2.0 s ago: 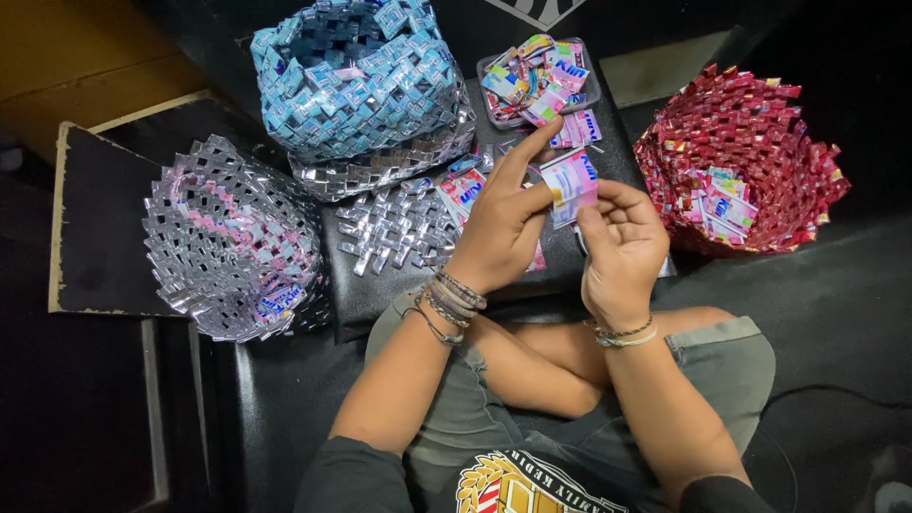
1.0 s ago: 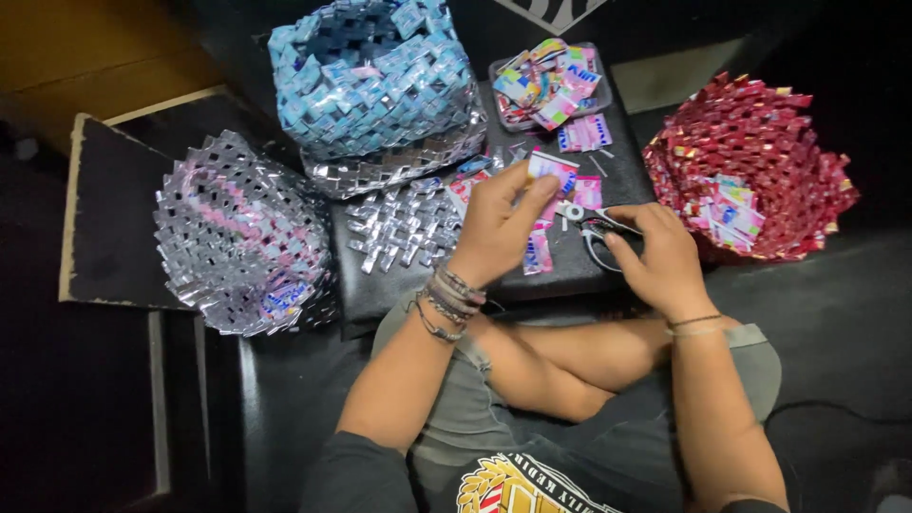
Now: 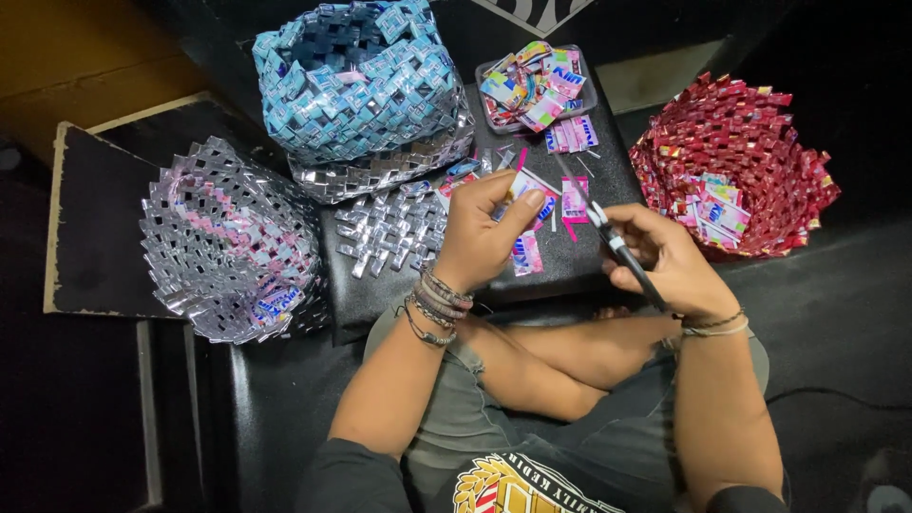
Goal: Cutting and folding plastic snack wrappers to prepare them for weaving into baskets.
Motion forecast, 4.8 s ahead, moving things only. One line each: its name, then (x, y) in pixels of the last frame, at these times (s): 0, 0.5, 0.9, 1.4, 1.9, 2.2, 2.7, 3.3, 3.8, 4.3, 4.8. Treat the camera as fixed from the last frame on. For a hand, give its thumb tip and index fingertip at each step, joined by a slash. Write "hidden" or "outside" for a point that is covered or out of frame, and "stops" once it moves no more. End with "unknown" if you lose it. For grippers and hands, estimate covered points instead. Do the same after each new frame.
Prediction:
pink and white plastic wrapper: (534, 195) (535, 203) (536, 204) (537, 204) (539, 206) (543, 207) (530, 195) (523, 153) (557, 156) (588, 182) (572, 177)
black-handled scissors: (608, 234) (602, 244) (604, 243) (602, 243) (599, 243) (598, 242) (582, 225) (566, 219) (583, 234) stops
left hand: (539, 190)/(523, 226) (547, 197)/(517, 230) (548, 198)/(514, 230) (548, 199)/(514, 231) (552, 202)/(523, 232) (556, 208)/(528, 235) (537, 190)/(520, 221) (521, 179)/(532, 158) (587, 230)/(559, 173) (605, 247)/(587, 204) (585, 241)/(568, 196)
right hand: (604, 280)/(595, 217) (601, 296)/(593, 223) (602, 295)/(594, 223) (598, 291)/(590, 226) (599, 285)/(592, 229) (593, 284)/(588, 230) (581, 257)/(591, 217) (578, 251)/(582, 213) (580, 187)/(579, 138) (602, 176)/(611, 158) (593, 180)/(604, 169)

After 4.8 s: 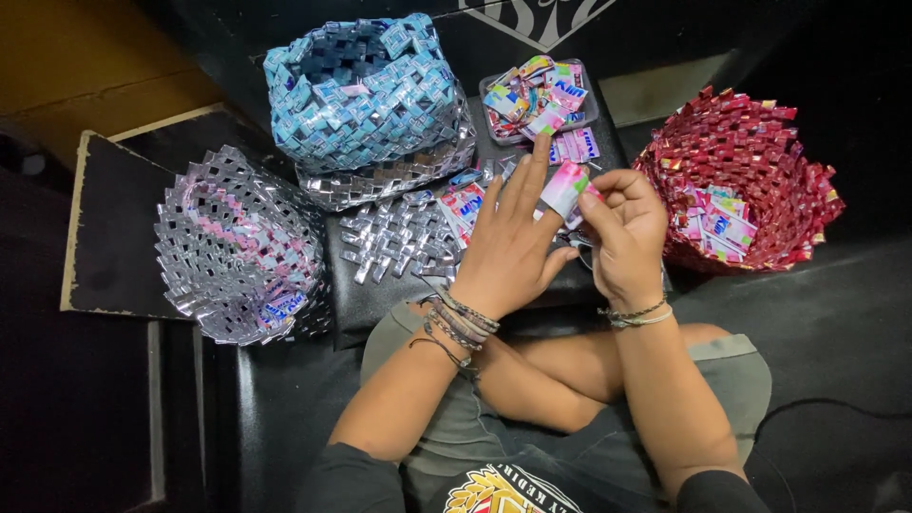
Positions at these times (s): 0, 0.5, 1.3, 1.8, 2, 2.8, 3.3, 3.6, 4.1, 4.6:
pink and white plastic wrapper: (566, 190) (583, 204) (559, 225) (562, 229) (555, 225) (562, 219) stops
left hand: (578, 252)/(561, 209) (569, 222)/(557, 179) (544, 215)/(551, 200) (548, 219)/(562, 196) (562, 223)/(563, 200) (541, 205)/(555, 206) (559, 219)/(561, 212) (559, 223)/(566, 216) (566, 218)/(567, 212) (553, 213)/(563, 217)
right hand: (586, 193)/(597, 182) (600, 195)/(624, 167) (569, 217)/(564, 198) (585, 227)/(575, 223) (582, 225)/(568, 224) (589, 196)/(582, 209) (559, 211)/(564, 220) (589, 207)/(588, 231) (595, 206)/(581, 235) (579, 207)/(576, 221)

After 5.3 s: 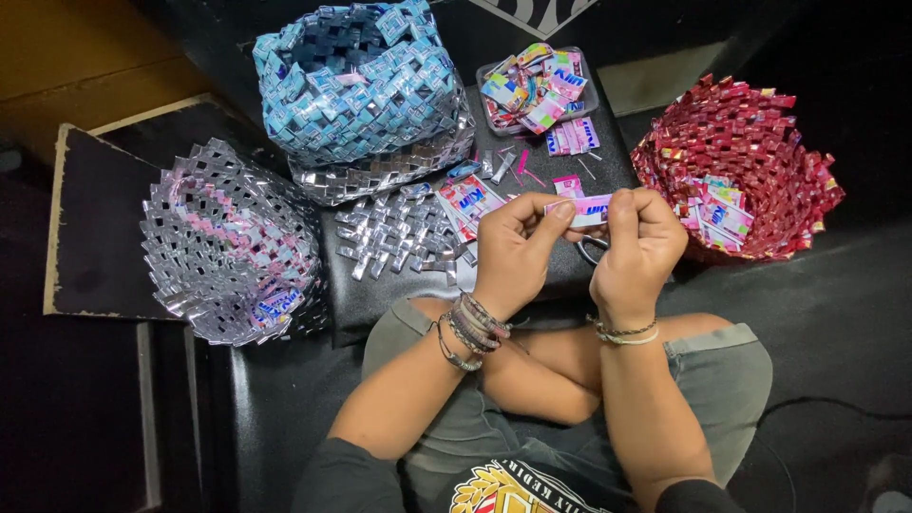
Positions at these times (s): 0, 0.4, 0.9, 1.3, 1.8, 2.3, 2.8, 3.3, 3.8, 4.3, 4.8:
pink and white plastic wrapper: (584, 211) (589, 217) (598, 216) (590, 216) (589, 207) (569, 196) (561, 190) (583, 216) (598, 206) (577, 245) (564, 243)
left hand: (566, 206)/(573, 204) (578, 212)/(581, 205) (570, 211)/(578, 206) (560, 204)/(562, 204) (573, 217)/(578, 204) (559, 203)/(557, 220) (556, 194)/(554, 216) (575, 220)/(566, 231) (579, 212)/(575, 222) (593, 240)/(580, 204) (568, 221)/(549, 217)
right hand: (621, 191)/(602, 218) (601, 197)/(599, 216) (652, 189)/(609, 224) (600, 215)/(597, 206) (603, 216)/(624, 198) (591, 209)/(596, 182) (588, 213)/(585, 183) (597, 213)/(596, 220) (602, 217)/(596, 228) (574, 259)/(595, 274) (562, 269)/(610, 215)

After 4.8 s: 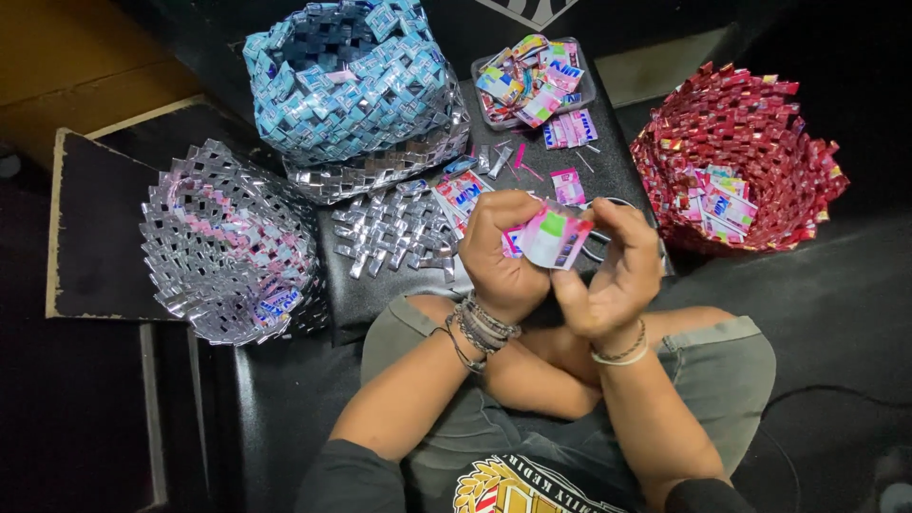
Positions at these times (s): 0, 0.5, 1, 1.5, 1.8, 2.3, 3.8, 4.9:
pink and white plastic wrapper: (554, 238) (568, 236) (566, 242) (568, 244) (576, 248) (572, 250) (586, 271) (600, 294)
left hand: (556, 216)/(538, 212) (557, 207)/(555, 223) (551, 220)/(560, 217) (553, 220)/(566, 215) (570, 217)/(572, 215) (552, 225)/(540, 226) (587, 270)/(587, 267) (589, 270)/(604, 264)
right hand: (553, 264)/(601, 208) (577, 237)/(615, 205) (592, 231)/(600, 223) (593, 227)/(593, 216) (602, 234)/(607, 214) (600, 251)/(620, 227) (598, 276)/(601, 256) (600, 280)/(627, 265)

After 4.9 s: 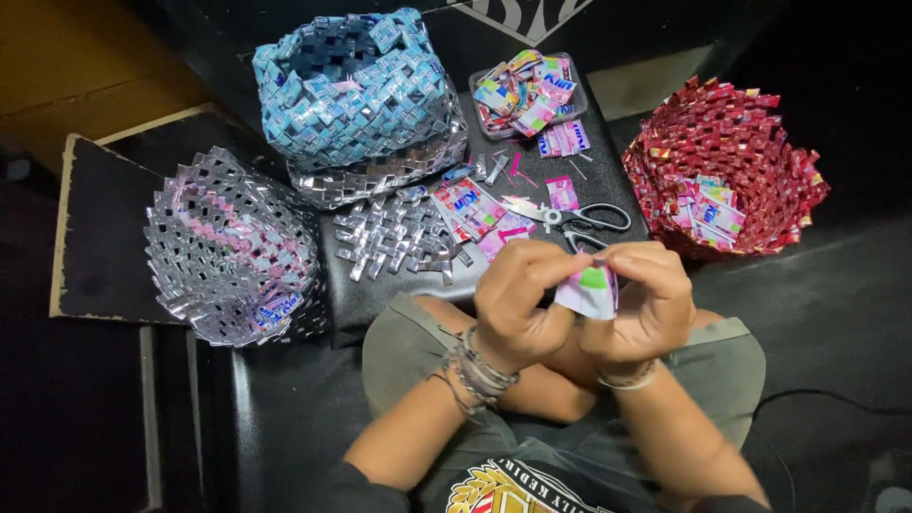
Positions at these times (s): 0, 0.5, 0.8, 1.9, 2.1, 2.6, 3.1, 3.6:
pink and white plastic wrapper: (589, 289) (572, 283) (571, 275) (582, 288) (585, 305) (593, 322) (584, 323) (584, 251)
left hand: (578, 267)/(591, 260) (559, 257)/(549, 258) (549, 250)/(538, 253) (570, 259)/(577, 260) (584, 278)/(584, 282) (593, 316)/(590, 311) (566, 345)/(558, 312) (584, 258)/(564, 263)
right hand: (588, 277)/(614, 262) (590, 254)/(617, 279) (597, 254)/(614, 285) (601, 256)/(600, 261) (596, 279)/(601, 282) (593, 310)/(604, 304) (613, 351)/(624, 334) (591, 255)/(601, 263)

